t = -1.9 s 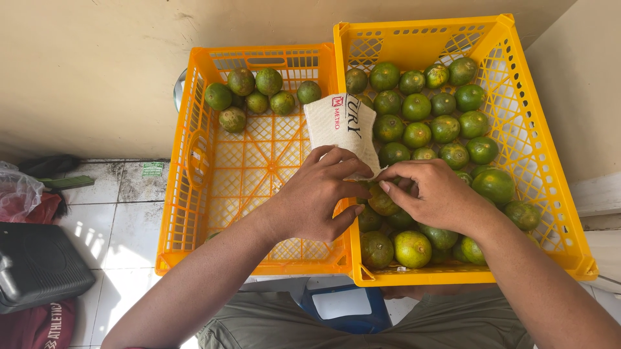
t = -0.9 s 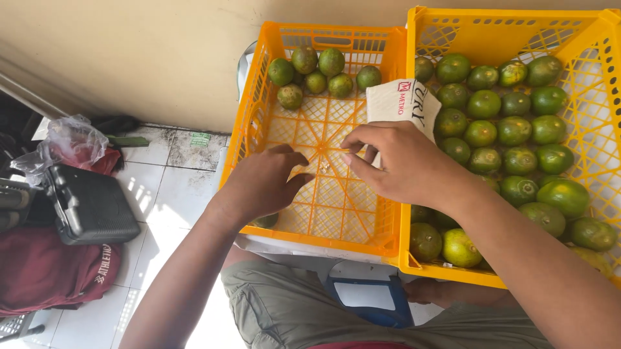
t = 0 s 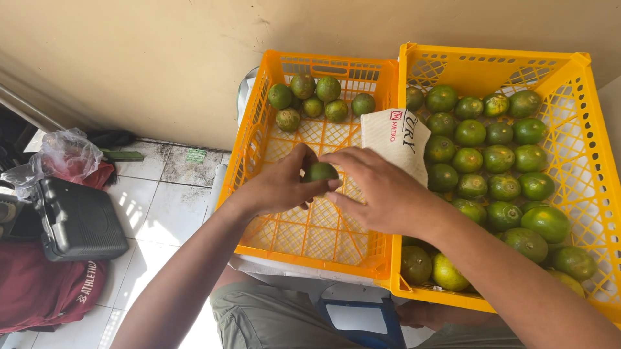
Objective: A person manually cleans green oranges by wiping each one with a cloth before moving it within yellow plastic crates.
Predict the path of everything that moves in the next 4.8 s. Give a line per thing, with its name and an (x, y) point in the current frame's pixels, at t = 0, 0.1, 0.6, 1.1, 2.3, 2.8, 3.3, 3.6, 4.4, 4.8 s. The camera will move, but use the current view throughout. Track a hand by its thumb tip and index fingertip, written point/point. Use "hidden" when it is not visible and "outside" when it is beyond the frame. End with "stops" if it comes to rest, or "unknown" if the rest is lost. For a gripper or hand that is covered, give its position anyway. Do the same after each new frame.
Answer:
white printed cloth: (396, 139) (392, 140) (393, 135) (412, 128) (408, 146) (412, 142) stops
green orange: (321, 175) (333, 160) (361, 122) (374, 126) (389, 133) (399, 127) (394, 125) (411, 127) (406, 125) (407, 123)
left hand: (331, 185)/(315, 173) (355, 161)/(336, 159) (343, 112)/(364, 120) (367, 115)/(363, 116) (375, 133)/(383, 132) (395, 145)/(389, 115) (373, 128)/(387, 113) (392, 149)/(393, 107) (381, 130)/(386, 112) (385, 134)/(394, 106)
right hand: (333, 193)/(320, 158) (361, 180)/(354, 136) (405, 158)/(402, 146) (414, 156)/(404, 137) (394, 150)/(396, 109) (415, 133)/(410, 98) (401, 147)/(406, 106) (433, 131)/(419, 97) (410, 144)/(416, 99) (405, 146)/(414, 105)

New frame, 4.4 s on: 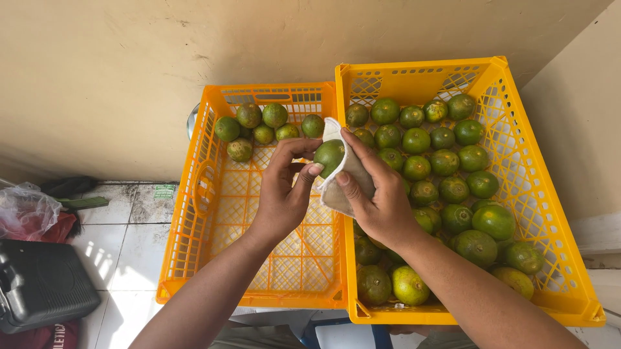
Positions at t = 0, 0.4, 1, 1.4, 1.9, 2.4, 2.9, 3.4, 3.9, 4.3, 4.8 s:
green orange: (330, 158) (330, 157) (322, 168) (327, 162) (328, 166) (323, 163) (321, 164) (331, 168) (331, 156) (330, 159) (332, 162)
left hand: (317, 160)/(319, 141) (320, 165)/(326, 135) (309, 158)/(324, 149) (307, 156)/(318, 142) (323, 177)/(332, 145) (314, 163)/(325, 143) (307, 157)/(318, 141) (318, 163)/(313, 139) (310, 162)/(322, 142) (310, 162)/(323, 150) (320, 167)/(318, 141)
right hand: (342, 174)/(342, 128) (338, 176)/(338, 136) (325, 183)/(324, 137) (333, 182)/(337, 133) (345, 173)/(340, 132) (329, 184)/(331, 135) (326, 189)/(325, 145) (348, 176)/(341, 135) (339, 176)/(346, 130) (331, 180)/(339, 131) (344, 173)/(345, 130)

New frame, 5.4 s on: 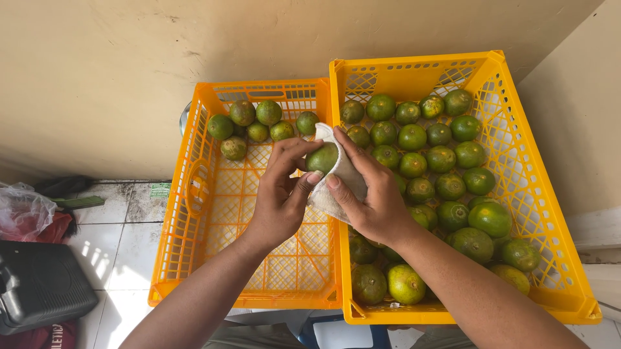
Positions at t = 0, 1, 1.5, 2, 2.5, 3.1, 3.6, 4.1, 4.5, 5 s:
white printed cloth: (337, 181) (342, 186) (331, 179) (334, 183) (333, 191) (340, 191) (325, 172) (341, 190) (331, 186) (330, 181)
green orange: (322, 159) (322, 157) (313, 161) (317, 157) (316, 166) (330, 164) (310, 171) (324, 160) (314, 164) (319, 157)
left hand: (312, 169)/(318, 142) (320, 174)/(313, 135) (320, 170)/(315, 142) (290, 151)/(307, 131) (318, 172)/(316, 140) (324, 178)/(334, 149) (298, 154)/(314, 141) (308, 167)/(314, 139) (304, 156)/(311, 140) (311, 162)/(317, 133)
right hand: (331, 179)/(335, 130) (335, 175)/(334, 129) (318, 186)/(316, 137) (326, 180)/(330, 127) (331, 181)/(329, 131) (350, 166)/(342, 126) (318, 194)/(308, 149) (342, 172)/(338, 126) (317, 190)/(315, 141) (331, 180)/(324, 131)

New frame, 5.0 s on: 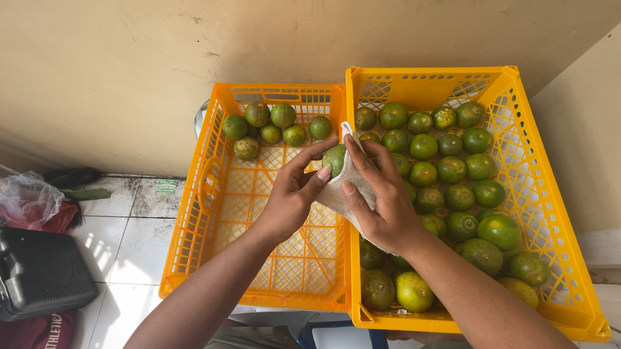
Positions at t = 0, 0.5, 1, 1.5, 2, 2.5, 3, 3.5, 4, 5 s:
white printed cloth: (347, 184) (348, 186) (347, 198) (355, 186) (349, 187) (351, 194) (354, 197) (348, 197) (345, 185) (348, 191)
left hand: (327, 165)/(335, 137) (325, 164)/(324, 148) (332, 170)/(327, 142) (332, 170)/(336, 134) (314, 155)/(335, 146) (333, 171)/(328, 138) (329, 171)/(337, 138) (317, 160)/(326, 146) (311, 155)/(327, 151) (319, 165)/(326, 139)
right hand: (348, 183)/(344, 135) (345, 184)/(357, 142) (346, 185)/(347, 150) (353, 178)/(362, 140) (340, 185)/(355, 144) (353, 181)/(362, 142) (359, 178)/(358, 143) (345, 185)/(357, 145) (334, 187)/(344, 146) (348, 181)/(357, 141)

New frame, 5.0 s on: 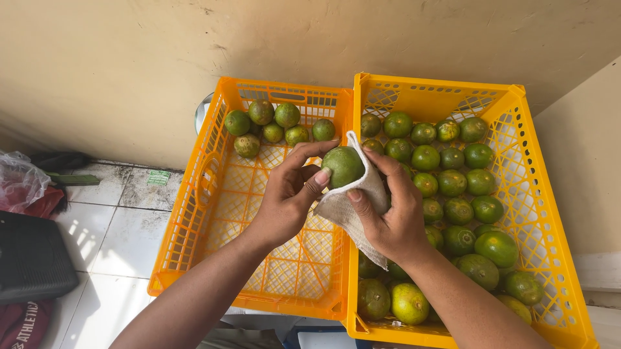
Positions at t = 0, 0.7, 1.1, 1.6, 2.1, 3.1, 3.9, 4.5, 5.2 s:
white printed cloth: (354, 199) (362, 197) (344, 187) (356, 199) (355, 196) (352, 209) (359, 203) (363, 205) (356, 204)
green orange: (343, 168) (340, 170) (325, 179) (340, 169) (340, 170) (323, 183) (336, 173) (338, 168) (336, 177)
left hand: (327, 170)/(335, 144) (329, 167)/(338, 145) (319, 159)/(328, 167) (334, 179)/(332, 142) (338, 182)/(342, 147) (304, 148)/(321, 166) (331, 174)/(335, 142) (337, 171)/(341, 143) (328, 165)/(341, 159)
right hand: (356, 189)/(368, 148) (364, 183)/(361, 148) (335, 201)/(334, 160) (354, 190)/(359, 147) (355, 188)/(358, 146) (342, 196)/(337, 167) (342, 196)/(356, 151) (359, 184)/(356, 162) (337, 200)/(348, 152)

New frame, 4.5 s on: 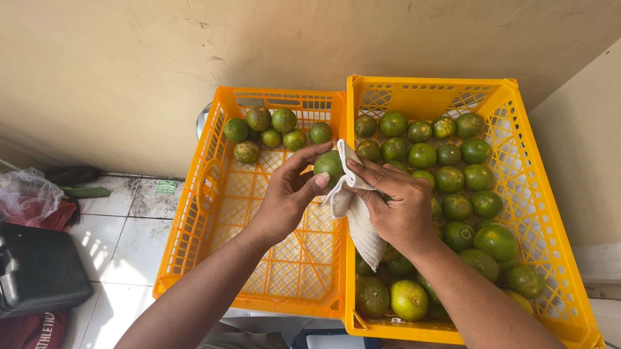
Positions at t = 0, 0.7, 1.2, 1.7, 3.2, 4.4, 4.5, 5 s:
white printed cloth: (354, 204) (347, 202) (350, 204) (333, 198) (339, 202) (345, 189) (341, 189) (348, 191)
green orange: (330, 169) (329, 178) (333, 174) (319, 190) (325, 189) (330, 176) (328, 174) (306, 157)
left hand: (328, 172)/(332, 144) (319, 166)/(333, 159) (331, 181)/(331, 150) (312, 159)/(329, 172) (317, 168)/(336, 171) (322, 168)/(335, 159) (330, 169)/(336, 157) (292, 143)/(299, 148)
right hand: (349, 183)/(345, 162) (328, 199)/(336, 152) (336, 197)/(344, 149) (327, 212)/(320, 182) (328, 209)/(325, 177) (334, 193)/(329, 150) (331, 196)/(329, 146) (313, 224)/(312, 193)

